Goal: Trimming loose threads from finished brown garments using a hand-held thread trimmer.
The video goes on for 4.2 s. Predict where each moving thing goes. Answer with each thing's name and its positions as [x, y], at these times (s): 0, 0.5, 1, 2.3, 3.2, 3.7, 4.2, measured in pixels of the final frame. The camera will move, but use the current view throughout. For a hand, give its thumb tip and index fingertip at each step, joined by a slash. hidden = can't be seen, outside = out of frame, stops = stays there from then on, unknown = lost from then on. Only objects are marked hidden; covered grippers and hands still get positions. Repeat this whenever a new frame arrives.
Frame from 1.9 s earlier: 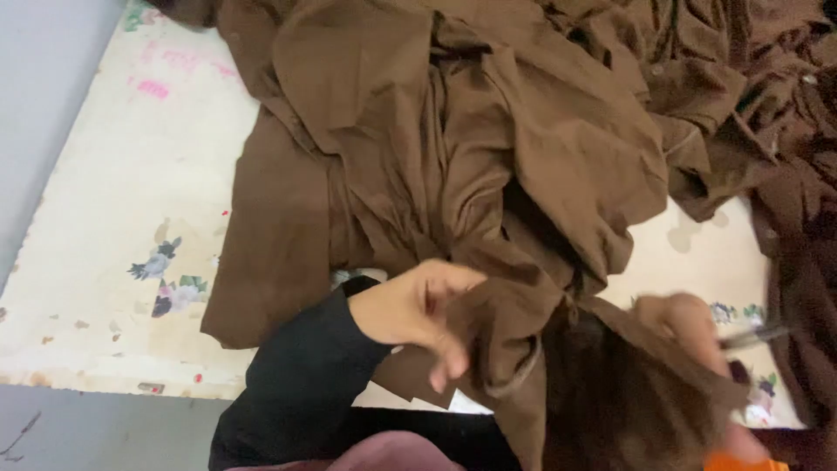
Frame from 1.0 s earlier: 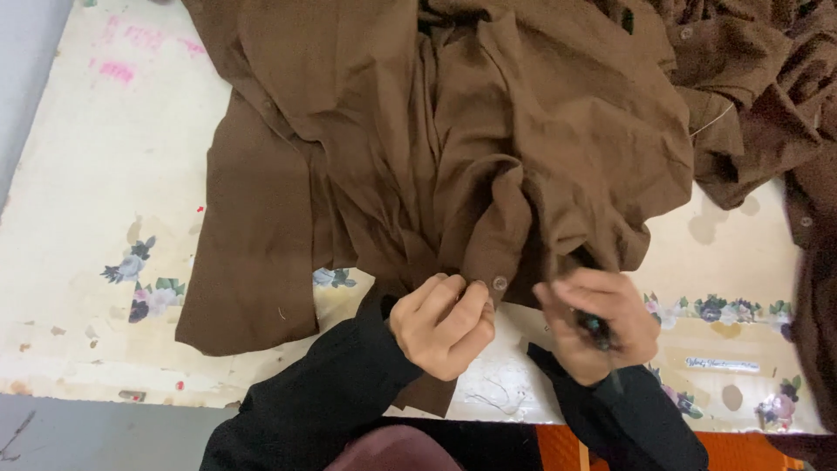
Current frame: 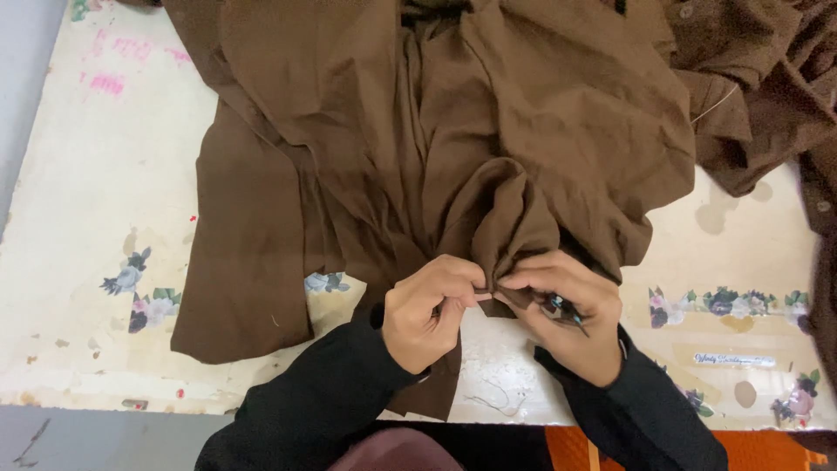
black thread snips with teal grip: [562, 310] [574, 320] [580, 313] [623, 339] [556, 336] [557, 311] [603, 319]
brown long-sleeved shirt: [451, 150] [456, 152] [470, 153] [463, 163] stops
left hand: [476, 278]/[488, 299] [503, 292]/[507, 288] [530, 312]/[524, 303] [467, 269]/[468, 311] [484, 278]/[484, 318] [501, 288]/[499, 319] [487, 285]/[493, 311]
right hand: [503, 286]/[503, 286] [509, 301]/[508, 302] [541, 280]/[532, 279] [556, 301]/[590, 272] [495, 307]/[507, 291] [529, 270]/[536, 290] [529, 354]/[547, 280]

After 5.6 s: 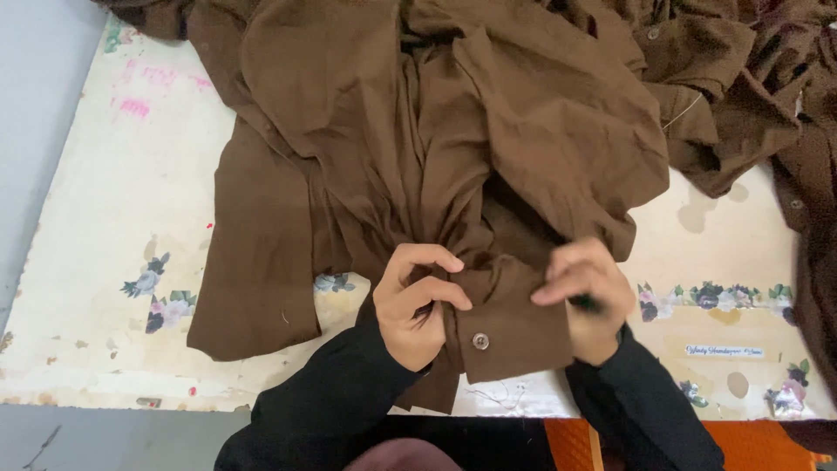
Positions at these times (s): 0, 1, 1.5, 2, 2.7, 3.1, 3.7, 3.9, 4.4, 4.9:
black thread snips with teal grip: [585, 302] hidden hidden hidden [630, 152] [767, 178] [754, 175] [713, 267] [704, 181] [633, 220]
brown long-sleeved shirt: [451, 164] [492, 196] [424, 249] [430, 197] [418, 216] [459, 225] [440, 264] [427, 260] [424, 249] [413, 252]
left hand: [430, 274]/[469, 306] outside unknown
right hand: [530, 284]/[533, 299] [590, 248]/[578, 241] [464, 389]/[449, 347] [485, 305]/[500, 315] [544, 160]/[623, 116] [675, 122]/[654, 102] [658, 135]/[625, 143] [638, 257]/[579, 217] [627, 159]/[625, 196] [541, 205]/[536, 217]

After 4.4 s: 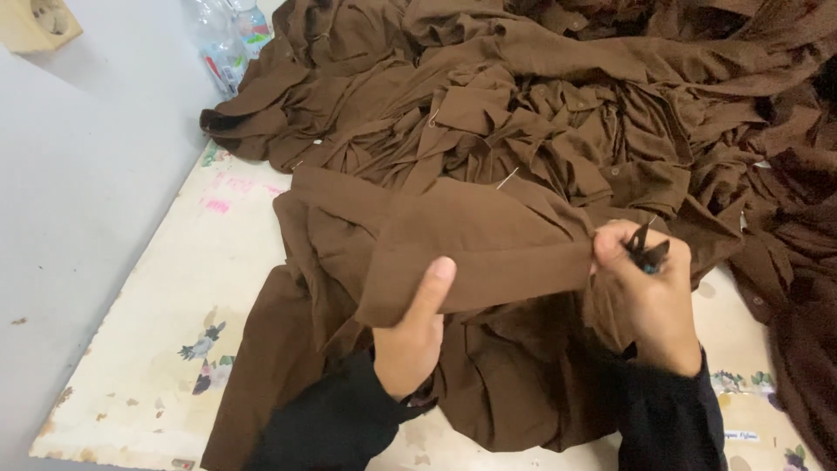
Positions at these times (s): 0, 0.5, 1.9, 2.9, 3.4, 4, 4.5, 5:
black thread snips with teal grip: [646, 251] [605, 275] [563, 289] [609, 291] [585, 308] [575, 305] [580, 315] [559, 310]
left hand: [440, 279]/[448, 261] [451, 301]/[430, 252] [515, 309]/[507, 298] [497, 276]/[480, 231] [521, 310]/[493, 222] [500, 326]/[503, 249] [494, 295]/[530, 279] [498, 289]/[529, 274]
right hand: [597, 238]/[599, 262] [544, 266]/[541, 275] [572, 283]/[571, 275] [568, 267]/[561, 275] [563, 311]/[574, 275] [565, 305]/[567, 291] [567, 320]/[570, 288] [568, 308]/[566, 303]

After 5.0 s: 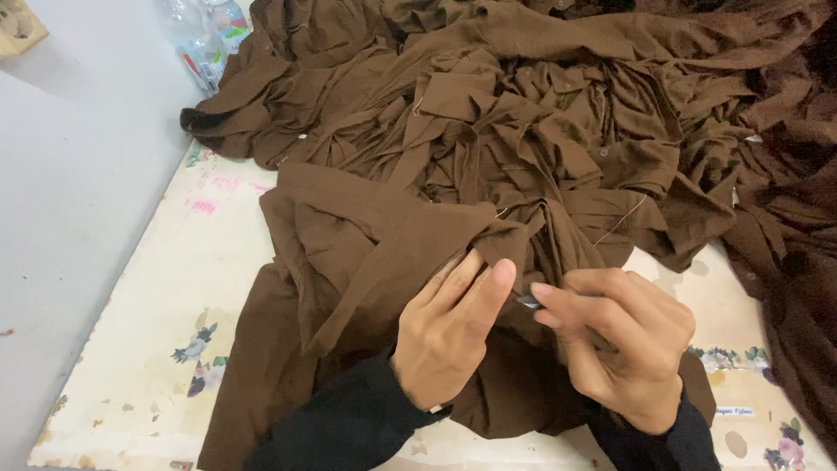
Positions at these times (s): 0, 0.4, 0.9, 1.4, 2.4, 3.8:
black thread snips with teal grip: [536, 302] [570, 305] [644, 252] [674, 221] [617, 253] [589, 290]
brown long-sleeved shirt: [438, 275] [447, 290] [449, 293] [464, 284] [455, 295] [450, 285]
left hand: [476, 283]/[502, 268] [496, 306]/[501, 212] [506, 284]/[490, 285] [498, 285]/[467, 310] [491, 274]/[470, 250] [530, 300]/[479, 233]
right hand: [545, 301]/[543, 295] [548, 253]/[538, 243] [605, 234]/[618, 270] [656, 200]/[602, 199] [576, 247]/[572, 237] [525, 273]/[524, 275]

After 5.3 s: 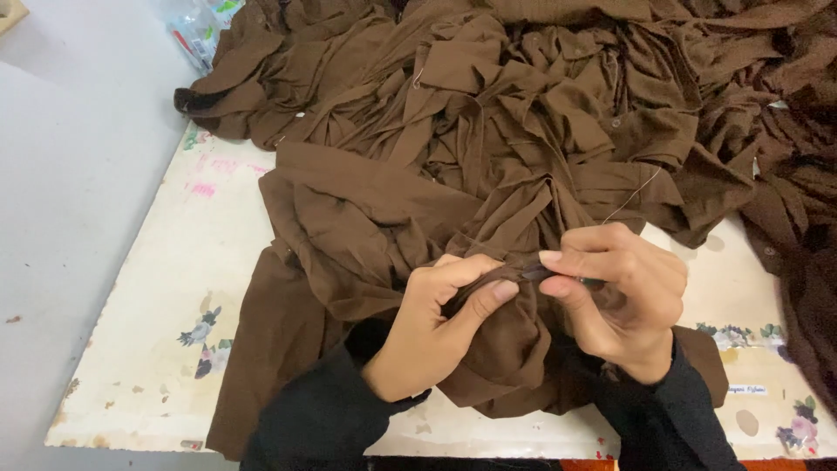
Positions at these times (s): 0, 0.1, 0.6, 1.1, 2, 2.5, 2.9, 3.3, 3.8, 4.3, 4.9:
black thread snips with teal grip: [543, 270] [552, 265] [619, 279] [525, 268] [665, 308] [541, 289] [624, 267] [586, 264] [554, 262] [532, 260] [512, 321]
brown long-sleeved shirt: [451, 262] [451, 261] [447, 258] [449, 256] [447, 267] [452, 265] [451, 267] [435, 271] [420, 300] [435, 266] [427, 254]
left hand: [512, 282]/[517, 300] [507, 284]/[521, 273] [501, 276]/[500, 270] [488, 276]/[493, 252] [484, 318]/[500, 322] [483, 322]/[500, 316] [534, 306]/[501, 307] [501, 273]/[520, 279] outside/[471, 430] [460, 266]/[412, 217] [442, 295]/[465, 291]
right hand: [545, 276]/[553, 258] [562, 266]/[565, 256] [581, 294]/[608, 238] [527, 270]/[534, 264] [671, 345]/[609, 330] [550, 290]/[546, 275] [573, 218]/[577, 221] [490, 235]/[472, 232] [552, 241]/[542, 216] [513, 240]/[513, 236] [493, 280]/[485, 275]

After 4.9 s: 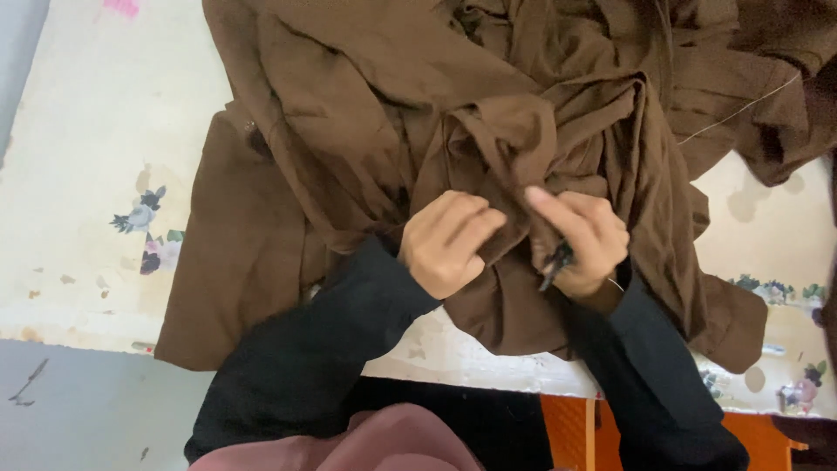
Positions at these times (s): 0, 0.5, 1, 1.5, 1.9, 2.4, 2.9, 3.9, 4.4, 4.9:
black thread snips with teal grip: [557, 263] [548, 270] [500, 276] [528, 262] [507, 292] [547, 260] [551, 258] [561, 255] [681, 200] hidden
brown long-sleeved shirt: [458, 157] [450, 162] [466, 161] [471, 157] [478, 162] [475, 157] [476, 156] [476, 154] [476, 182] [495, 203]
left hand: [475, 221]/[508, 220] [480, 209]/[514, 195] [467, 164]/[442, 171] [494, 205]/[505, 161] [505, 253]/[504, 256] [500, 217]/[474, 215] [497, 201]/[473, 228] [493, 212]/[497, 222] [263, 78]/[155, 22] [266, 135]/[300, 95]
right hand: [540, 204]/[532, 196] [540, 235]/[516, 220] [476, 247]/[480, 235] [504, 230]/[496, 213] [500, 268]/[511, 267] [515, 226]/[500, 224] [519, 220]/[511, 214] [542, 211]/[525, 220] [629, 169]/[738, 100] outside

